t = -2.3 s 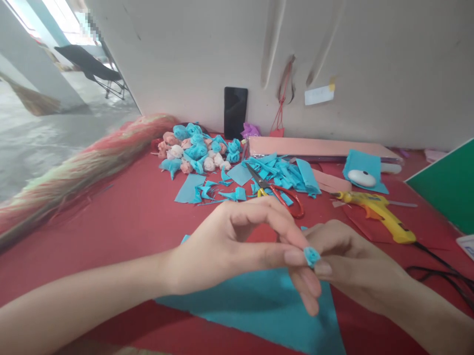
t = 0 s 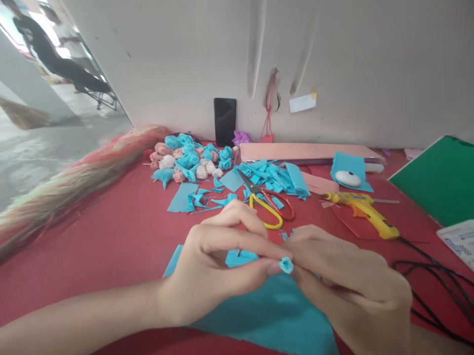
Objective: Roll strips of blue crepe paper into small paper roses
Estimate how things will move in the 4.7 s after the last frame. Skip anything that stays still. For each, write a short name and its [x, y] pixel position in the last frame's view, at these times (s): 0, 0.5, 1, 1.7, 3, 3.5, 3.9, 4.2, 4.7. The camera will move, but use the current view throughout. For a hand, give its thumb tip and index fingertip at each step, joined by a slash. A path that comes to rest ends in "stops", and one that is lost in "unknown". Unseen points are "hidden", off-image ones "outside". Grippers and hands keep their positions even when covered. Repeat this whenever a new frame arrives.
small blue paper rose on a wire stem: [286, 265] [278, 244] [283, 257] [281, 261] [270, 239] [269, 244] [268, 248] [268, 251] [272, 248]
blue crepe paper petal: [233, 251] [233, 251] [233, 251] [233, 251] [233, 251] [235, 253] [233, 234] [237, 246] [235, 241]
left hand: [288, 267]/[306, 263] [286, 254]/[297, 253] [286, 263]/[295, 255] [286, 268]/[295, 269] [246, 233]/[259, 234] [235, 250]/[237, 255] [235, 237]/[237, 233] [236, 245]/[238, 247] [237, 244]/[238, 248]
right hand: [280, 258]/[276, 279] [282, 246]/[270, 284] [270, 266]/[272, 286] [265, 273]/[266, 298] [274, 250]/[278, 274] unknown

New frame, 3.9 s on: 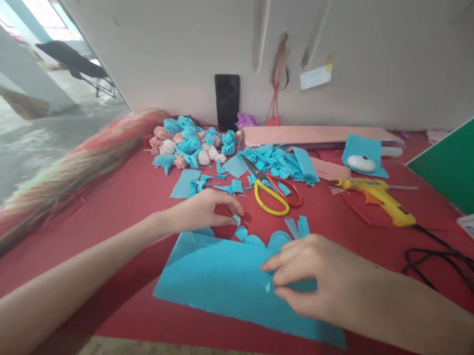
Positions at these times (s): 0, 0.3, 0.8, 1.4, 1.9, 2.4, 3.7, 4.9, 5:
small blue paper rose on a wire stem: [275, 234] [274, 238] [279, 234] [332, 254] [312, 243] [309, 237] [305, 228] [313, 255] [314, 250]
blue crepe paper petal: [237, 220] [241, 232] [239, 226] hidden [311, 217] [307, 218] [307, 219] hidden hidden
left hand: [239, 223]/[241, 220] [240, 231]/[242, 233] [241, 230]/[242, 234] [307, 219]/[313, 211] [301, 222]/[322, 205] [296, 227]/[321, 210] [300, 233]/[311, 189] [320, 274]/[338, 263] [326, 270]/[337, 261]

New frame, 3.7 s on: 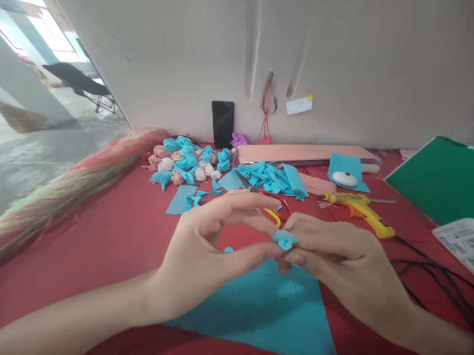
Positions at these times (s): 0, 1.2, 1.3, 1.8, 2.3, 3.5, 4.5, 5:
small blue paper rose on a wire stem: [285, 243] [290, 266] [291, 262] [287, 251] [292, 263] [284, 254] [285, 244] [285, 243]
left hand: [282, 247]/[286, 211] [297, 282]/[305, 271] [300, 279]/[304, 269] [284, 258]/[299, 258] [286, 257]/[296, 264] [274, 244]/[285, 210] [280, 242]/[293, 222] [280, 242]/[291, 228]
right hand: [272, 250]/[283, 278] [279, 291]/[274, 327] [281, 287]/[274, 318] [270, 260]/[265, 277] [283, 251]/[278, 274] [278, 254]/[268, 276] [273, 248]/[279, 276] [272, 243]/[277, 267]

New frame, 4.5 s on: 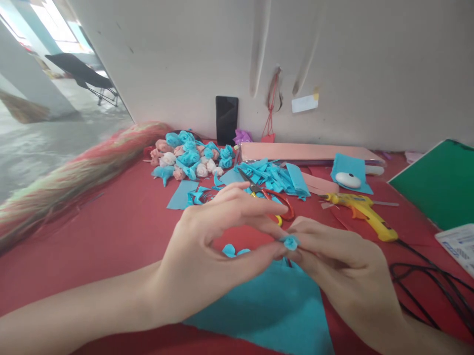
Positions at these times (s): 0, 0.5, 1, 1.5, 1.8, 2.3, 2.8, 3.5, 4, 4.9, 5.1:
small blue paper rose on a wire stem: [290, 243] [290, 241] [287, 237] [295, 228] [288, 239] [284, 238] [282, 240] [284, 243] [292, 251] [311, 280] [301, 281]
blue crepe paper petal: hidden hidden hidden [287, 234] [287, 247] [284, 246] hidden hidden hidden hidden hidden
left hand: [285, 240]/[300, 220] [284, 240]/[299, 225] [277, 241]/[288, 213] [278, 220]/[291, 225] [291, 245]/[296, 242] [290, 249]/[293, 246] [288, 253]/[287, 251] [290, 255]/[287, 256] [307, 259]/[291, 265] [287, 257]/[290, 291] [292, 254]/[288, 281]
right hand: [277, 246]/[283, 274] [276, 240]/[280, 265] [282, 242]/[278, 256] [282, 237]/[282, 265] [274, 251]/[279, 284] [271, 250]/[273, 275] [276, 254]/[283, 272] [282, 250]/[279, 267] [275, 263]/[274, 252] [304, 262]/[283, 272] [308, 261]/[287, 270]

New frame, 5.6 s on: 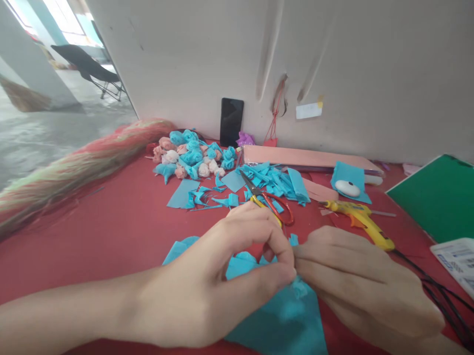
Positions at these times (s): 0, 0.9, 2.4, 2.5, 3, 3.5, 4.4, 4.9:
small blue paper rose on a wire stem: [299, 287] [298, 267] [273, 266] [273, 266] [275, 253] [280, 246] [289, 282] [284, 290]
left hand: [289, 260]/[286, 285] [297, 270]/[291, 269] [264, 278]/[281, 275] [262, 275]/[279, 273] [271, 261]/[280, 261] [289, 254]/[281, 253] [289, 265]/[288, 283] [291, 271]/[282, 291]
right hand: [315, 270]/[288, 275] [302, 257]/[299, 282] [295, 266]/[280, 284] [297, 266]/[284, 288] [294, 256]/[287, 288] [290, 255]/[288, 292] [294, 263]/[287, 288] [294, 273]/[289, 298]

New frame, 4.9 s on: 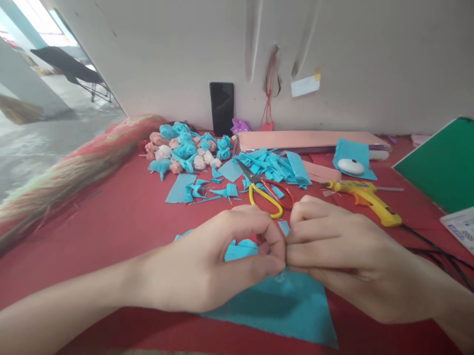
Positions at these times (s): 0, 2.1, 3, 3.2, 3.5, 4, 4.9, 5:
small blue paper rose on a wire stem: [281, 275] [284, 279] [274, 239] [292, 228] [292, 226] [295, 239] [290, 262] [288, 264]
left hand: [287, 256]/[278, 277] [289, 266]/[278, 273] [270, 215]/[272, 225] [276, 226]/[278, 225] [291, 239]/[282, 233] [299, 239]/[296, 243] [305, 278]/[303, 260] [302, 277]/[305, 259]
right hand: [291, 257]/[288, 282] [293, 273]/[301, 309] [283, 239]/[275, 260] [285, 231]/[274, 250] [271, 238]/[266, 267] [268, 259]/[258, 265] [276, 264]/[255, 263] [286, 269]/[268, 256]

